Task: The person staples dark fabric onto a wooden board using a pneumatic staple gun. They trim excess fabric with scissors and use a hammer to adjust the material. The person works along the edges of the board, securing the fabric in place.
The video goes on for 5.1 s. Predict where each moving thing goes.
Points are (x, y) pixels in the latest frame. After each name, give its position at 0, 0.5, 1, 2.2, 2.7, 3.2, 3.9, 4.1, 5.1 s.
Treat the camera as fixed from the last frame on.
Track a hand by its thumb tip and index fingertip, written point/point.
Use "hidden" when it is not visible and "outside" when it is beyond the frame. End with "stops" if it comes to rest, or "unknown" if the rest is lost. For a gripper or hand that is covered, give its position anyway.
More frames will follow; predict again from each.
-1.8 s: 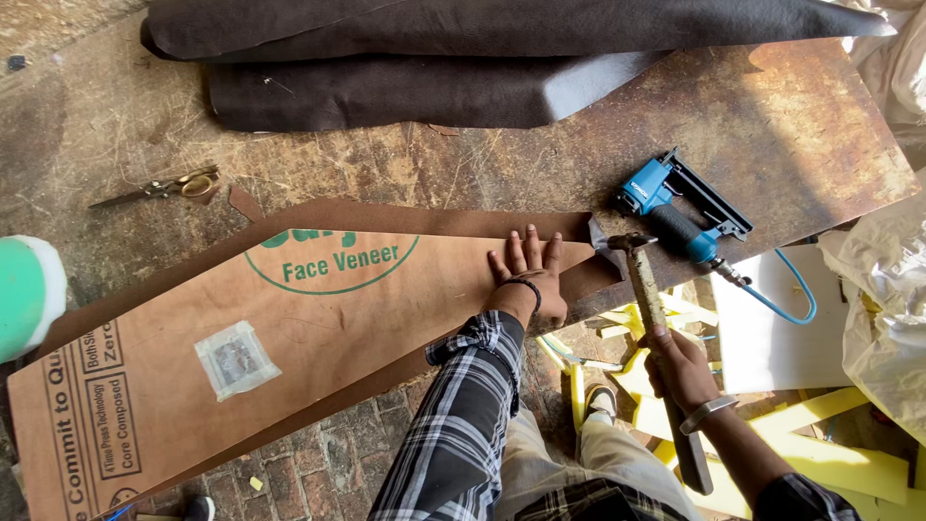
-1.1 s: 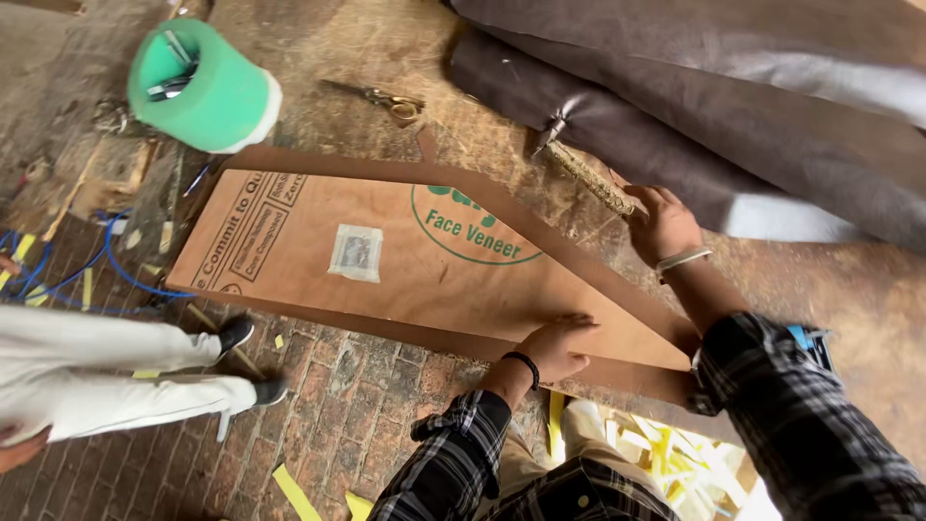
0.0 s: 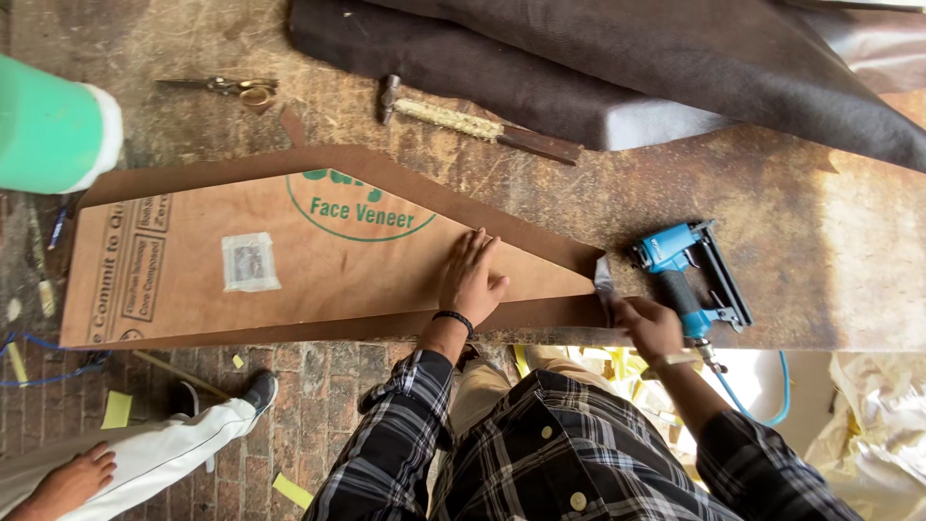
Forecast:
blue pneumatic staple gun: (686, 278) (681, 260) (331, 277) (233, 309) (233, 309) (233, 309) (233, 309) (233, 309) (258, 271)
cut piece of dark brown fabric: (347, 156) (347, 156) (347, 156) (279, 199) (280, 202) (271, 200) (288, 195) (291, 195) (288, 178)
left hand: (504, 278)/(493, 237) (391, 287)/(363, 262) (170, 298)/(134, 285) (147, 370)/(128, 356) (141, 377)/(127, 382) (130, 378)/(118, 374) (153, 358)/(142, 358) (156, 358)/(152, 349) (146, 353)/(138, 337)
right hand: (618, 305)/(618, 304) (674, 279)/(721, 256) (412, 303)/(422, 262) (124, 409)/(108, 375) (146, 382)/(132, 359) (151, 375)/(164, 306) (160, 383)/(168, 310) (158, 376)/(165, 311) (271, 324)/(278, 257)

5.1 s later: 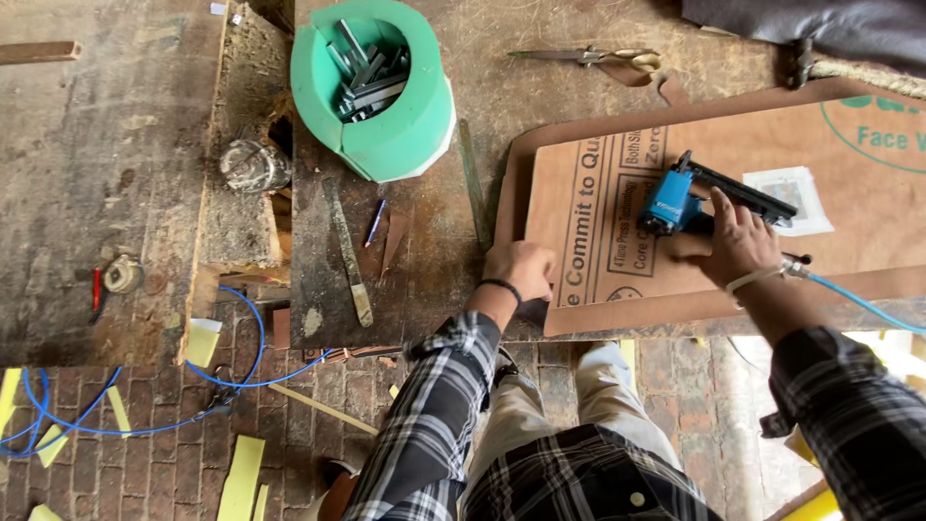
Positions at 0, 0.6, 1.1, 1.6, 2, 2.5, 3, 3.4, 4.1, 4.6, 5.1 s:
blue pneumatic staple gun: (700, 203) (593, 328) (594, 309) (746, 229) (739, 219) (739, 219) (739, 219) (748, 225) (618, 184) (685, 196) (647, 201)
tapered plywood board with printed text: (832, 191) (832, 191) (832, 191) (861, 180) (822, 169) (671, 135) (760, 126) (806, 131) (820, 141) (798, 144) (699, 208)
cut piece of dark brown fabric: (680, 114) (701, 105) (691, 97) (698, 126) (680, 133) (654, 136) (695, 145) (707, 134) (719, 125) (705, 126) (642, 118)
left hand: (554, 297)/(544, 280) (562, 275)/(558, 263) (565, 263)/(560, 254) (563, 273)/(535, 246) (513, 211)/(507, 219) (506, 197)/(532, 196) (553, 227)/(575, 228) (573, 212)/(553, 179) (597, 214)/(582, 169) (583, 213)/(562, 166) (458, 308)/(480, 305)
right hand: (685, 262)/(723, 187) (592, 361)/(608, 351) (588, 344)/(610, 346) (727, 264)/(747, 213) (625, 252)/(625, 243) (527, 199)/(542, 213) (556, 211)/(575, 229) (751, 275)/(796, 217) (624, 228)/(634, 233) (677, 234)/(691, 227) (544, 257)/(517, 239)

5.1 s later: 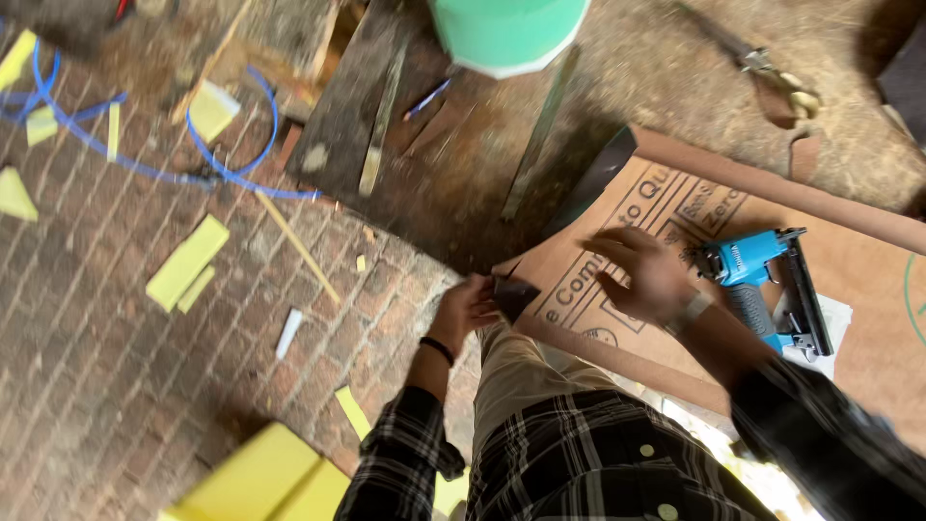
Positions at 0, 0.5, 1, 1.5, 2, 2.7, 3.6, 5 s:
blue pneumatic staple gun: (757, 284) (757, 284) (757, 284) (754, 267) (567, 316) (645, 322) (698, 335) (553, 381)
cut piece of dark brown fabric: (781, 191) (792, 161) (800, 174) (785, 182) (774, 205) (793, 202) (721, 170) (675, 175)
left hand: (478, 273)/(497, 279) (519, 273)/(513, 256) (496, 269)/(519, 291) (512, 270)/(519, 281) (517, 291)/(511, 315) (530, 302)/(529, 318) (521, 331)/(519, 328) (525, 318)/(512, 301)
right hand: (599, 276)/(583, 244) (516, 272)/(517, 269) (521, 267)/(537, 293) (700, 301)/(776, 260) (574, 337)/(590, 328) (633, 340)/(659, 332) (539, 338)/(527, 349) (527, 397)/(542, 392)

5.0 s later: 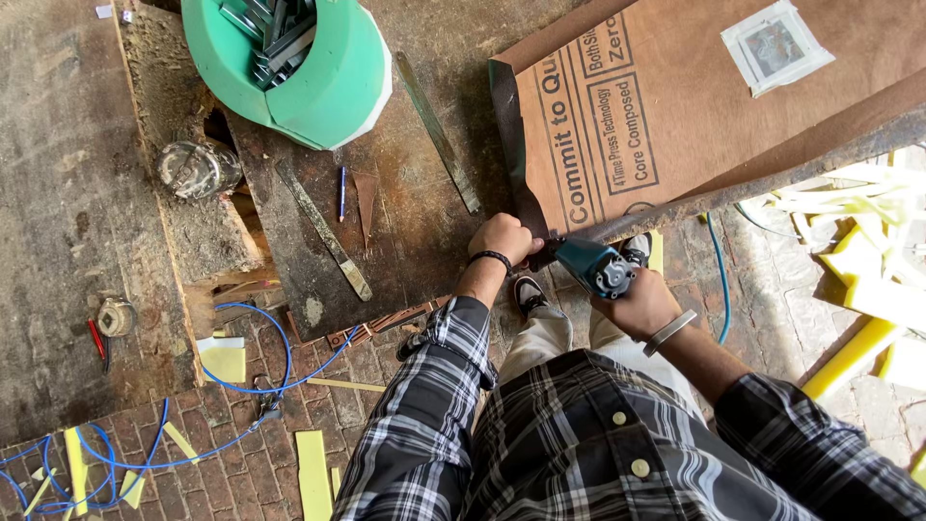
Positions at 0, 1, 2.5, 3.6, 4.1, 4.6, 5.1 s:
blue pneumatic staple gun: (599, 269) (726, 230) outside outside outside outside outside
cut piece of dark brown fabric: (557, 33) (585, 33) outside outside outside outside outside
left hand: (540, 244)/(520, 241) (473, 264)/(462, 264) outside outside outside outside outside
right hand: (594, 299)/(603, 286) (712, 255)/(693, 230) outside outside outside outside outside

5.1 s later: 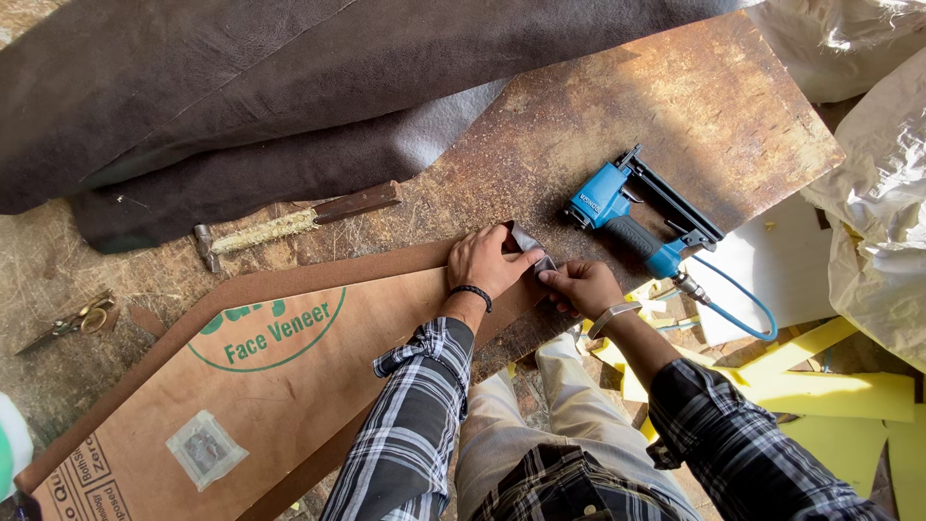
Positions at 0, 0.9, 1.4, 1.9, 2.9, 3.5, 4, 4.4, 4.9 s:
hammer with wooden handle: (292, 223) (292, 223) (292, 223) (292, 223) (292, 223) (292, 223) (292, 223) (297, 200) (551, 270)
blue pneumatic staple gun: (637, 217) (637, 217) (632, 197) (598, 257) (614, 245) (606, 187) (593, 180) stops
cut piece of dark brown fabric: (229, 294) (233, 298) (235, 291) (228, 288) (236, 288) (209, 306) (206, 285) (217, 285) (225, 292)
left hand: (541, 255)/(504, 240) (518, 268)/(517, 242) (529, 232)/(515, 235) (524, 224)/(511, 227) (525, 225)/(510, 228) (525, 290)/(497, 268) (504, 278)/(490, 263) (504, 265)/(498, 262) (501, 246)/(492, 247)
right hand: (544, 275)/(555, 290) (519, 247)/(532, 262) (604, 231)/(635, 195) (594, 285)/(609, 292) (596, 276)/(621, 267) (586, 227)/(586, 178) (420, 225)/(406, 197) (354, 218)/(345, 177) (544, 311)/(547, 292)

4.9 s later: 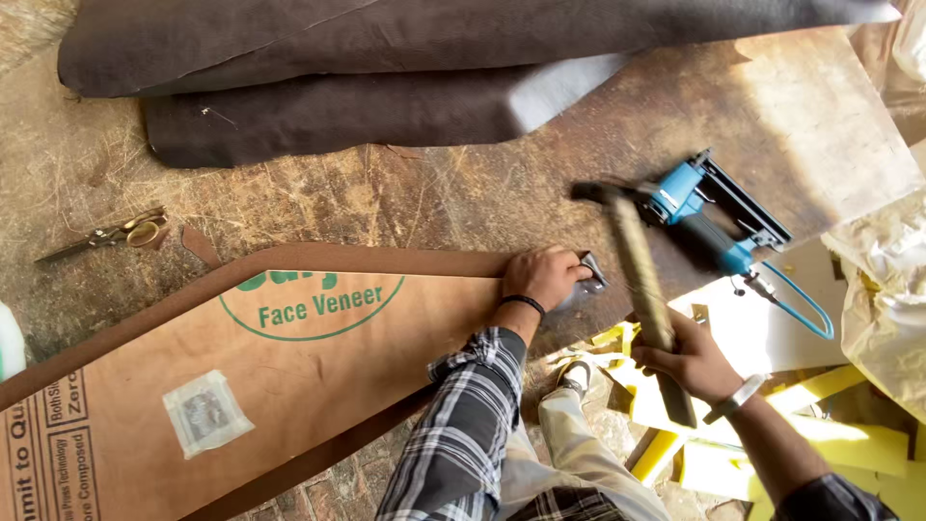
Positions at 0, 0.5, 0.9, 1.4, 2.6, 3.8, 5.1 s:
hammer with wooden handle: (645, 297) (652, 358) (641, 344) (651, 342) (596, 224) stops
brass-handled scissors: (107, 236) (107, 236) (107, 236) (107, 236) (107, 236) (470, 292) (622, 330)
cut piece of dark brown fabric: (275, 256) (265, 259) (257, 248) (259, 249) (245, 270) (160, 289) (146, 320)
left hand: (585, 261)/(570, 261) (575, 263)/(558, 261) (572, 264)/(557, 262) (576, 261)/(558, 260) (191, 235)/(170, 231) (497, 356)/(484, 346) (475, 282)/(476, 256)
right hand: (625, 339)/(627, 319) (648, 380)/(653, 368) (641, 372)/(643, 392) (646, 357)/(645, 382) (530, 243)/(529, 246) (516, 311)/(492, 323) (642, 327)/(659, 299)

